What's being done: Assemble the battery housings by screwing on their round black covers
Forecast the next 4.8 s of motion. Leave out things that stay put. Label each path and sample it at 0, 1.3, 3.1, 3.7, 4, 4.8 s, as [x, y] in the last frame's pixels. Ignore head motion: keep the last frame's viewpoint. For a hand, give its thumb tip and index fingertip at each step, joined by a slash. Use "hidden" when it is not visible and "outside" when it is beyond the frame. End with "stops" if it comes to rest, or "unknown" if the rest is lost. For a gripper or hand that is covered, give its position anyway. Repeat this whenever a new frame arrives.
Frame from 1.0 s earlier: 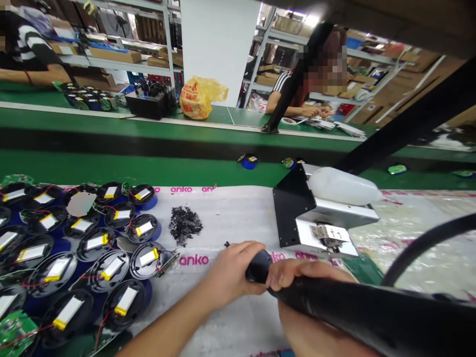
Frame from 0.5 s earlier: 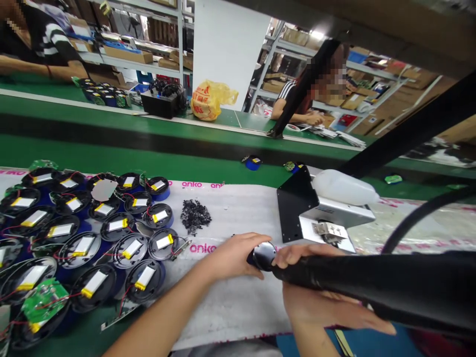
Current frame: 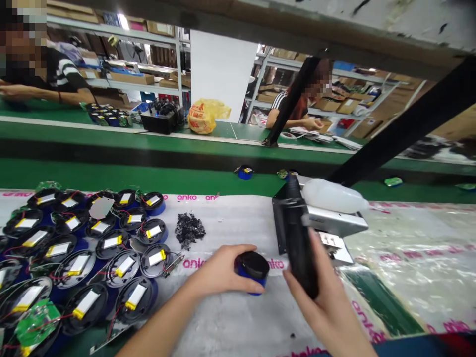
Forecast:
black electric screwdriver: [297, 238] [255, 245] [258, 245] [273, 261] stops
blue housing with black cover: [252, 271] hidden [160, 177] stops
round blue battery housing: [245, 172] [245, 172] hidden [243, 251] [237, 284] [240, 293]
white plastic glue bottle: [333, 196] [333, 196] [333, 196] [324, 196] [394, 198] [291, 252]
left hand: [266, 296]/[260, 250] [211, 182]/[206, 176] unknown
right hand: [288, 264]/[305, 231] [268, 265]/[262, 241] [268, 262]/[263, 244] [345, 196]/[340, 176] [373, 205]/[391, 166] [299, 245]/[289, 227]

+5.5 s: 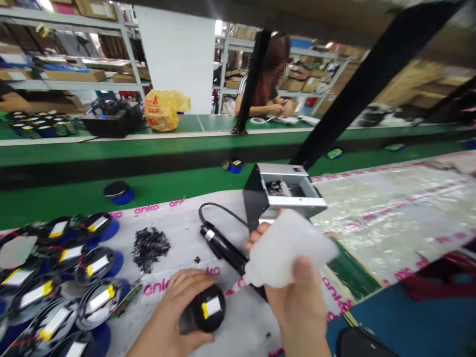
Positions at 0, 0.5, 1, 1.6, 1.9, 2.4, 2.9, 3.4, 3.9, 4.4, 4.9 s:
round blue battery housing: [207, 308] [208, 306] [210, 304] [195, 298] [208, 306] [210, 304] [208, 300] [207, 293] [206, 296] [191, 303] [184, 305]
white plastic glue bottle: [289, 250] [282, 179] [294, 180] stops
green and silver circuit board: hidden hidden [207, 284] [185, 286] [200, 289] [218, 307] [211, 290] [219, 280] [206, 295] [194, 308] [184, 307]
right hand: [318, 258]/[289, 218] [303, 183]/[292, 163] [215, 303]/[204, 290] [186, 294]/[182, 272] [207, 292]/[190, 289] [222, 317]/[214, 312] [219, 306]/[207, 286] [217, 290]/[223, 278] [210, 302]/[211, 286] [200, 324]/[199, 312] [196, 321]/[190, 309]

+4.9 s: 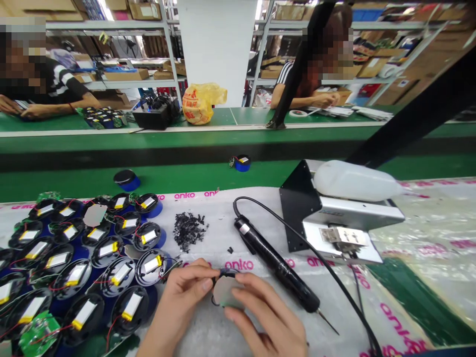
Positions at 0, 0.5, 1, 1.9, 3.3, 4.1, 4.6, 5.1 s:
round blue battery housing: [225, 289] [231, 291] [237, 295] [239, 302] [233, 299] [235, 301] [236, 299] [232, 299]
green and silver circuit board: [225, 291] [241, 296] [256, 302] [256, 318] [243, 309] [247, 318] [251, 320] [240, 304]
left hand: [215, 279]/[218, 273] [229, 302]/[222, 261] [237, 319]/[246, 272] [240, 298]/[237, 275] [236, 290]/[237, 277] [239, 294]/[238, 275] [246, 294]/[240, 278] [231, 299]/[236, 271]
right hand: [235, 307]/[231, 294] [244, 300]/[225, 273] [256, 308]/[247, 283] [253, 324]/[247, 297] [242, 314]/[237, 298] [245, 328]/[239, 307] [247, 332]/[240, 316] [243, 318]/[230, 301]

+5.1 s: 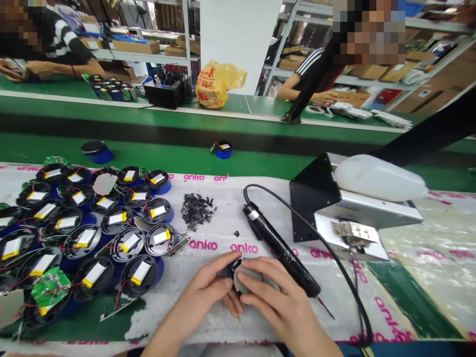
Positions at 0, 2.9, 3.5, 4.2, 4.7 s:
round black cover: hidden [314, 282] [304, 295] [275, 298] [259, 289]
right hand: [250, 293]/[238, 278] [306, 293]/[314, 263] [312, 315]/[289, 268] [272, 309]/[278, 271] [259, 303]/[258, 265]

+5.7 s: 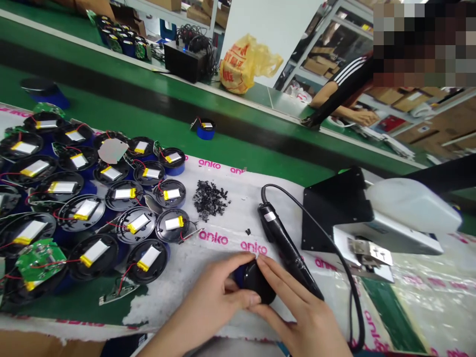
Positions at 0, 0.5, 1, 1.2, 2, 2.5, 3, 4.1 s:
black electric screwdriver: [290, 254] [290, 247] hidden hidden outside outside hidden outside
round blue battery housing: [249, 279] [257, 278] [269, 268] [284, 262] [291, 264] stops
round black cover: [260, 281] [260, 279] [272, 270] [288, 264] [295, 266] [292, 266] [291, 266] [296, 267]
left hand: [258, 300]/[262, 255] [265, 273]/[256, 262] [290, 262]/[266, 247] [305, 261]/[279, 248] [309, 267]/[301, 261] [300, 265]/[299, 261] [295, 276]/[295, 248] [310, 303]/[306, 264]
right hand: [260, 295]/[256, 260] [294, 262]/[287, 236] unknown

